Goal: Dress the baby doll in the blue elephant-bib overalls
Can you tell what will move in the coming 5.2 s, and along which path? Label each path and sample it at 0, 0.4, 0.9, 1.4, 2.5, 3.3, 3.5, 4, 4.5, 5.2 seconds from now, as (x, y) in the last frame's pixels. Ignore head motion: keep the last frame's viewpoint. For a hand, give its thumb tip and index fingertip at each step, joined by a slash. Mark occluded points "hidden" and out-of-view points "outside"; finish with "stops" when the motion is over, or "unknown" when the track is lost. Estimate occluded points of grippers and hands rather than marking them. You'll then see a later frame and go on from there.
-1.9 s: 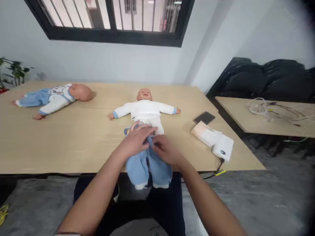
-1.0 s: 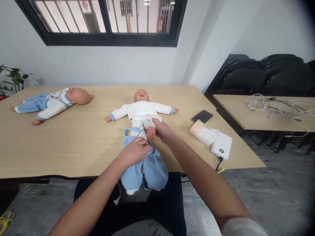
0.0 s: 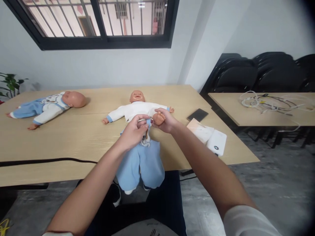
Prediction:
blue elephant-bib overalls: (141, 159) (141, 159) (142, 159) (142, 157) (143, 152) (143, 147) (145, 147) (147, 143) (145, 143) (144, 139)
left hand: (147, 124)/(151, 119) (145, 137)/(140, 133) (148, 143)/(147, 143) (146, 136)/(147, 136) (125, 137)/(124, 133) (133, 132)/(133, 132) (135, 131)/(133, 132) (133, 129)/(132, 132) (129, 125)/(129, 126) (129, 124)/(131, 123)
right hand: (155, 109)/(156, 114) (157, 111)/(160, 115) (145, 112)/(150, 108) (144, 132)/(147, 117) (152, 141)/(152, 135) (152, 149)/(149, 145) (135, 193)/(131, 188) (147, 166)/(147, 169) (161, 139)/(155, 142) (152, 125)/(151, 126)

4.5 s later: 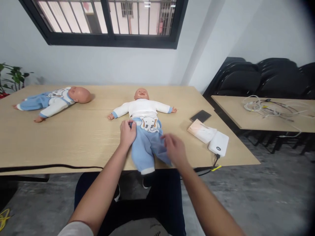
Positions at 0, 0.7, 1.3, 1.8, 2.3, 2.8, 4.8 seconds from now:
blue elephant-bib overalls: (149, 141) (147, 138) (146, 149) (146, 158) (150, 177) (153, 147) (147, 158)
left hand: (134, 123)/(133, 124) (134, 122)/(135, 121) (129, 135)/(133, 135) (135, 141)/(138, 142) (131, 169)/(135, 171) (139, 140)/(143, 139) (125, 137)/(133, 132)
right hand: (165, 137)/(159, 140) (156, 124)/(155, 125) (160, 140)/(159, 140) (163, 160)/(164, 163) (172, 177)/(167, 178) (176, 123)/(169, 127) (135, 127)/(139, 128)

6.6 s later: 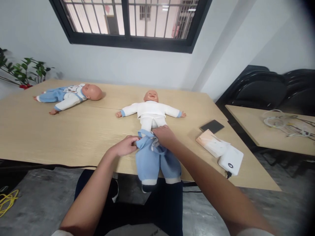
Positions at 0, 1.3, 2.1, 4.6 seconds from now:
blue elephant-bib overalls: (156, 157) (152, 144) (152, 150) (159, 154)
right hand: (155, 134)/(155, 136) (155, 125)/(151, 122) (163, 129)/(159, 130) unknown

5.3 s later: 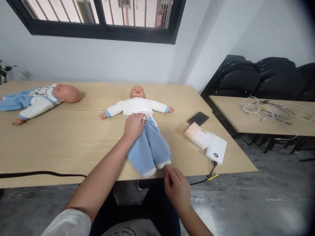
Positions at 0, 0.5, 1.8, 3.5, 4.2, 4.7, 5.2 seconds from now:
blue elephant-bib overalls: (148, 144) (145, 144) (143, 137) (142, 156) (143, 155) (143, 158) (150, 155)
baby doll in white top: (139, 111) (139, 111) (138, 109) (142, 126) stops
left hand: (145, 122)/(146, 121) (122, 129)/(123, 128) (131, 121)/(132, 120) (128, 133)/(130, 131) (126, 135)/(126, 136) (131, 157)/(124, 146) (144, 149)/(133, 139)
right hand: (168, 173)/(164, 168) (154, 155)/(150, 153) (149, 120)/(149, 118) unknown

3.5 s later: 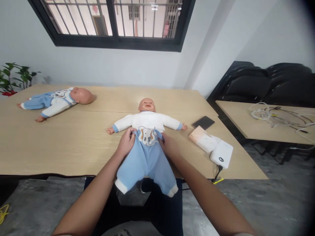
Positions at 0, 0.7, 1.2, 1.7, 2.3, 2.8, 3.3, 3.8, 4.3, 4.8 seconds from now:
blue elephant-bib overalls: (147, 156) (148, 155) (148, 157) (154, 155) (154, 155) stops
left hand: (135, 133)/(137, 131) (133, 135)/(133, 136) (136, 155)/(130, 145) (149, 148)/(139, 139) (147, 146)/(146, 138) (143, 150)/(147, 150) (142, 148)/(144, 145) (138, 146)/(140, 143) (138, 149)/(139, 146) (134, 145)/(140, 145)

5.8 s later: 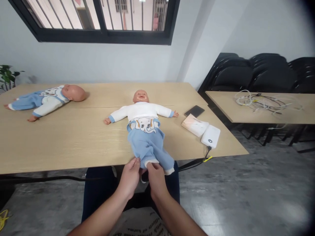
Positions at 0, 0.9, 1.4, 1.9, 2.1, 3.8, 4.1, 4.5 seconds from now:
blue elephant-bib overalls: (147, 143) (147, 142) (148, 143) (150, 144) (151, 145) (143, 141) (142, 139) (140, 137)
left hand: (142, 156)/(145, 157) (139, 165)/(139, 168) (132, 167)/(132, 171) (139, 134)/(140, 134) (137, 129)/(139, 129) (143, 121)/(145, 121) (143, 134)/(141, 135) (152, 145)/(146, 134)
right hand: (146, 162)/(142, 160) (142, 163)/(141, 163) (145, 162)/(144, 167) (143, 164)/(139, 167) (142, 167)/(139, 168) (148, 134)/(153, 133) (147, 131)/(152, 134) unknown

